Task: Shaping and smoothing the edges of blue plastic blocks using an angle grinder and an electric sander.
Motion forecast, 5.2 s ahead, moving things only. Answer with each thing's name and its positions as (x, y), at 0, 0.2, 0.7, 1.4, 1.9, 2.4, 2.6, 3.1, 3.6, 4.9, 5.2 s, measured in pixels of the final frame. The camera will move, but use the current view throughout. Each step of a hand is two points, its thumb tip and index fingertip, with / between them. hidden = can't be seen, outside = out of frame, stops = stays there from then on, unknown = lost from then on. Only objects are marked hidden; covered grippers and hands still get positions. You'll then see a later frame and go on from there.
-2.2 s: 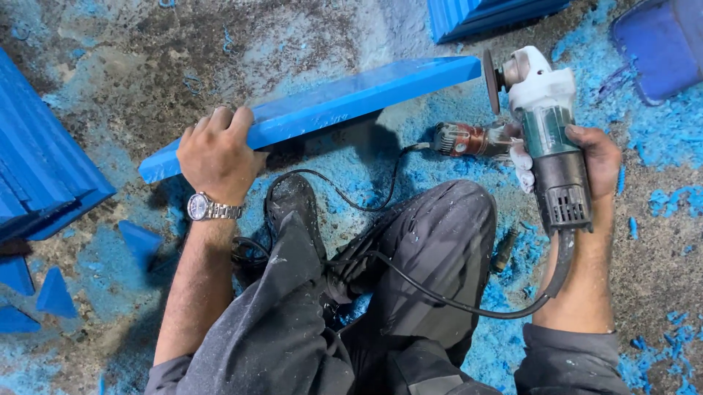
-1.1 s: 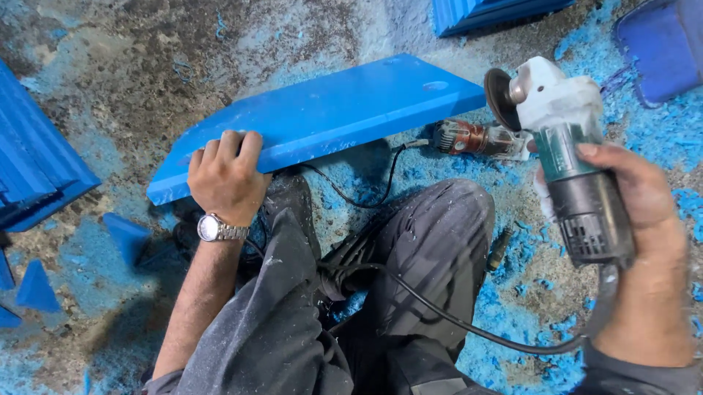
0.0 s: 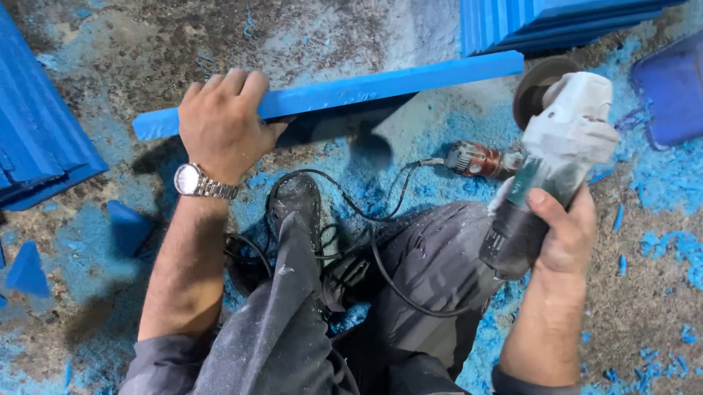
blue plastic plate with four holes: (330, 97) (322, 93) (320, 103) (295, 105) (310, 98) (294, 108) (305, 106) (311, 112) (314, 110) (321, 114) (319, 117)
green and white angle grinder: (549, 167) (520, 151) (388, 164) (357, 164) (384, 162) (341, 172) (358, 172) (248, 192) (216, 193) (210, 225) (282, 217)
left hand: (282, 121)/(256, 94) (239, 125)/(196, 110) (216, 132)/(172, 113) (218, 126)/(170, 111) (206, 130)/(159, 110) (208, 132)/(163, 111) (209, 132)/(164, 113) (208, 138)/(168, 115) (214, 134)/(169, 111) (213, 139)/(184, 120) (211, 146)/(180, 129)
right hand: (537, 194)/(538, 160) (503, 177)/(517, 137) (364, 201)/(395, 143) (339, 199)/(371, 142) (363, 193)/(389, 140) (311, 210)/(339, 149) (328, 199)/(361, 145) (237, 239)/(254, 174) (215, 238)/(230, 171) (203, 265)/(219, 202) (263, 254)/(282, 198)

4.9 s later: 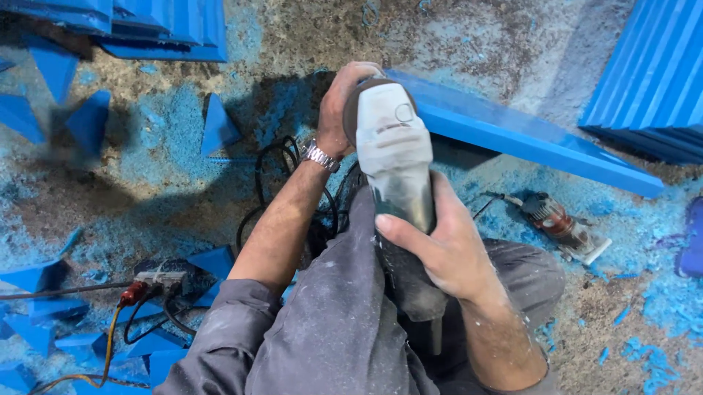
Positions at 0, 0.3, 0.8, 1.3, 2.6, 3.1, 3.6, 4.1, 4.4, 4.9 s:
blue plastic plate with four holes: (511, 134) (510, 136) (488, 133) (480, 137) (472, 135) (479, 133) (511, 143) (538, 124) (537, 124) (545, 123)
green and white angle grinder: (398, 189) (464, 209) (503, 237) (661, 283) (638, 260) (656, 270) (694, 344) (639, 329) (605, 311) (597, 309)
left hand: (384, 104)/(375, 75) (376, 109)/(373, 82) (359, 98)/(355, 80) (367, 97)/(358, 79) (362, 94)/(352, 74) (371, 97)/(356, 72) (437, 124)/(482, 99) (512, 125)/(535, 102) (514, 127)/(541, 100) (511, 121)/(540, 102)
right hand: (387, 224)/(405, 170) (442, 239)/(451, 192) (447, 249)/(459, 202) (627, 291)/(625, 267) (541, 271)/(565, 242) (597, 282)/(612, 262) (644, 381)/(642, 326) (573, 305)/(631, 326) (542, 283)/(589, 299) (531, 274)/(555, 306)

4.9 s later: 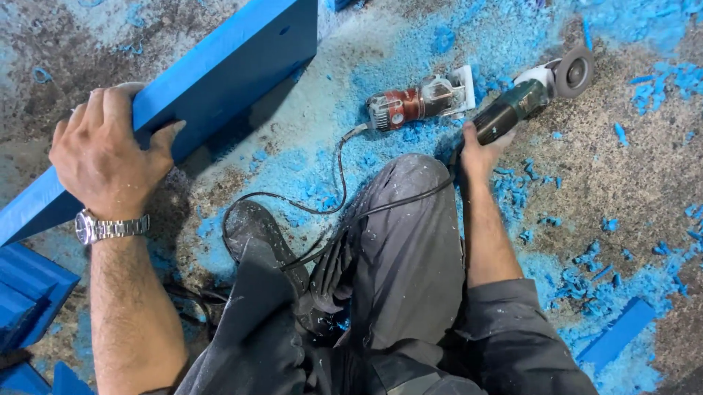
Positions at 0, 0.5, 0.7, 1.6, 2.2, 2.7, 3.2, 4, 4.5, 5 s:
blue plastic plate with four holes: (187, 99) (181, 106) (177, 106) (177, 98) (171, 117) (205, 177) (225, 166) (247, 172) (257, 173) (260, 172)
green and white angle grinder: (524, 99) (520, 96) (528, 91) (525, 105) (509, 124) stops
dark utility knife: (476, 211) (476, 211) (476, 211) (476, 211) (476, 211) (480, 201) (485, 190) (443, 139) (427, 115) (431, 116)
left hand: (169, 130)/(132, 113) (160, 127)/(123, 110) (158, 134)/(125, 113) (149, 135)/(120, 115) (167, 144)/(125, 129) (204, 216)/(198, 192) (218, 212)/(213, 187) (249, 246)/(245, 192) (260, 246)/(251, 191) (262, 248)/(254, 191)
right hand: (466, 125)/(521, 122) (463, 110)/(472, 123) (476, 99)/(486, 111) (483, 147)/(515, 129) (474, 173)/(494, 135) (363, 115)/(363, 102) (464, 175)/(465, 177) (420, 157)/(416, 129) (396, 147)/(388, 124) (397, 145)/(394, 131)

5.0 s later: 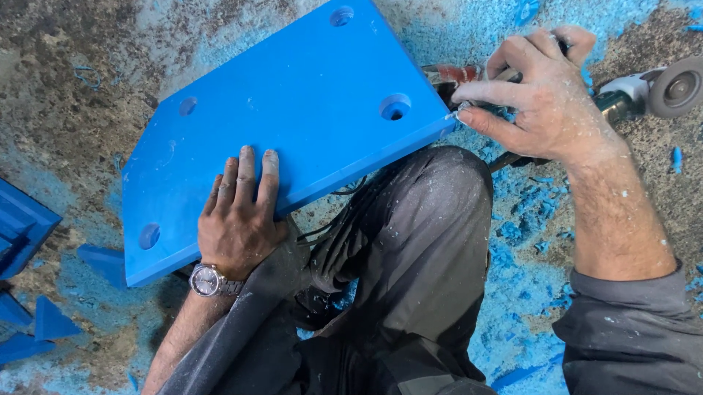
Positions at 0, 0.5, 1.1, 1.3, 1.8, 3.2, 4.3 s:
blue plastic plate with four holes: (280, 127) (194, 165) (168, 185) (175, 179) (114, 138) outside hidden
dark utility knife: (507, 83) (507, 105) (464, 138) (455, 164) (528, 133) outside outside
left hand: (279, 216)/(273, 155) (274, 214)/(267, 158) (179, 216)/(151, 210) (194, 221)/(190, 223) (89, 162)/(98, 148) (256, 99)/(256, 87) (276, 115)/(280, 108)
right hand: (461, 121)/(460, 102) (497, 100)/(472, 104) (433, 104)/(433, 100) (420, 136)/(423, 108) (480, 165)/(471, 122) outside outside

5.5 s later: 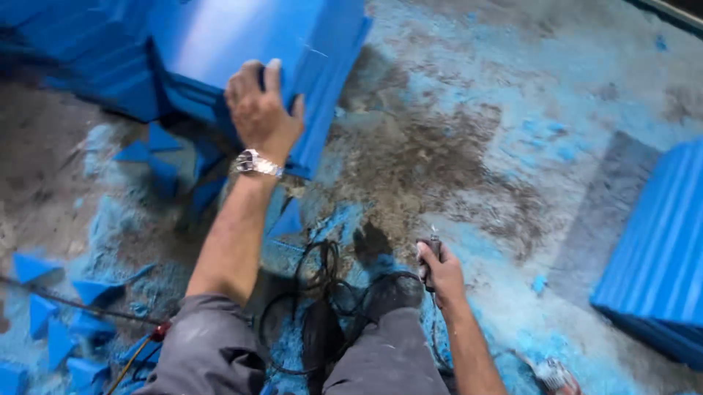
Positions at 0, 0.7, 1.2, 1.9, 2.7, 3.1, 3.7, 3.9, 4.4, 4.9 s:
blue plastic plate with four holes: (239, 38) (345, 111) (378, 174) (480, 216) (496, 210) (495, 214) (484, 226) (468, 225) (458, 218) (481, 215)
red and silver trim router: (558, 379) (558, 379) (558, 379) (558, 379) (558, 379) (558, 379) (558, 379) (558, 379) (616, 373) (621, 358)
dark utility knife: (433, 255) (453, 293) (470, 326) (568, 312) (580, 289) (604, 300) outside hidden hidden hidden
left hand: (300, 101)/(277, 64) (454, 217)/(445, 194) (311, 177)/(313, 164) (419, 224)/(416, 215) (435, 230)/(425, 222) (461, 263)/(459, 264) (481, 298)/(496, 281) (480, 296)/(495, 282) (488, 300)/(491, 277) (505, 301)/(514, 282)
right hand: (419, 249)/(418, 249) (401, 214)/(397, 211) (477, 298)/(467, 278) (553, 293)/(556, 292) (566, 267)/(570, 269) (613, 277)/(595, 279) outside outside outside/(614, 383) (565, 373)/(606, 352)

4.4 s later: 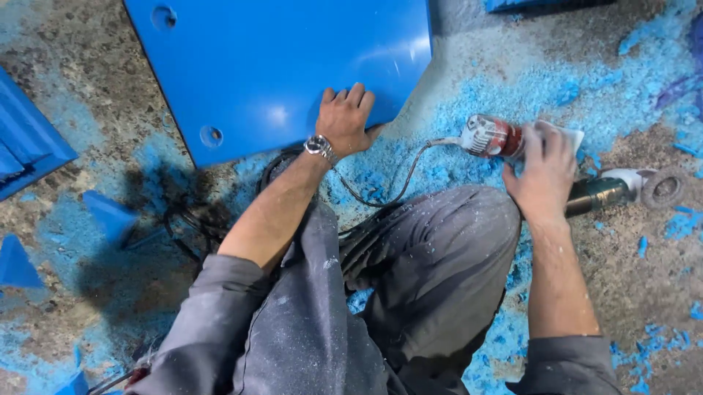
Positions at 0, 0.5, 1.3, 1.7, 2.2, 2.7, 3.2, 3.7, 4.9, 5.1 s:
red and silver trim router: (516, 140) (508, 135) (430, 159) (435, 138) (432, 127) (414, 130) (417, 127) (415, 125) (423, 125) (424, 127)
left hand: (380, 131)/(366, 105) (384, 136)/(379, 108) (413, 189)/(425, 139) (423, 172)/(442, 118) (363, 139)/(361, 93) (379, 159)/(371, 99) (381, 146)/(374, 97) (379, 145)/(375, 94) (379, 133)/(357, 112) (361, 123)/(355, 112)
right hand: (504, 168)/(526, 132) (477, 158)/(506, 113) (412, 170)/(421, 127) (412, 130)/(429, 103) (393, 142)/(442, 93) (381, 141)/(426, 92) (379, 140)/(425, 92) (379, 137)/(421, 93) (383, 135)/(429, 94) (384, 134)/(431, 91)

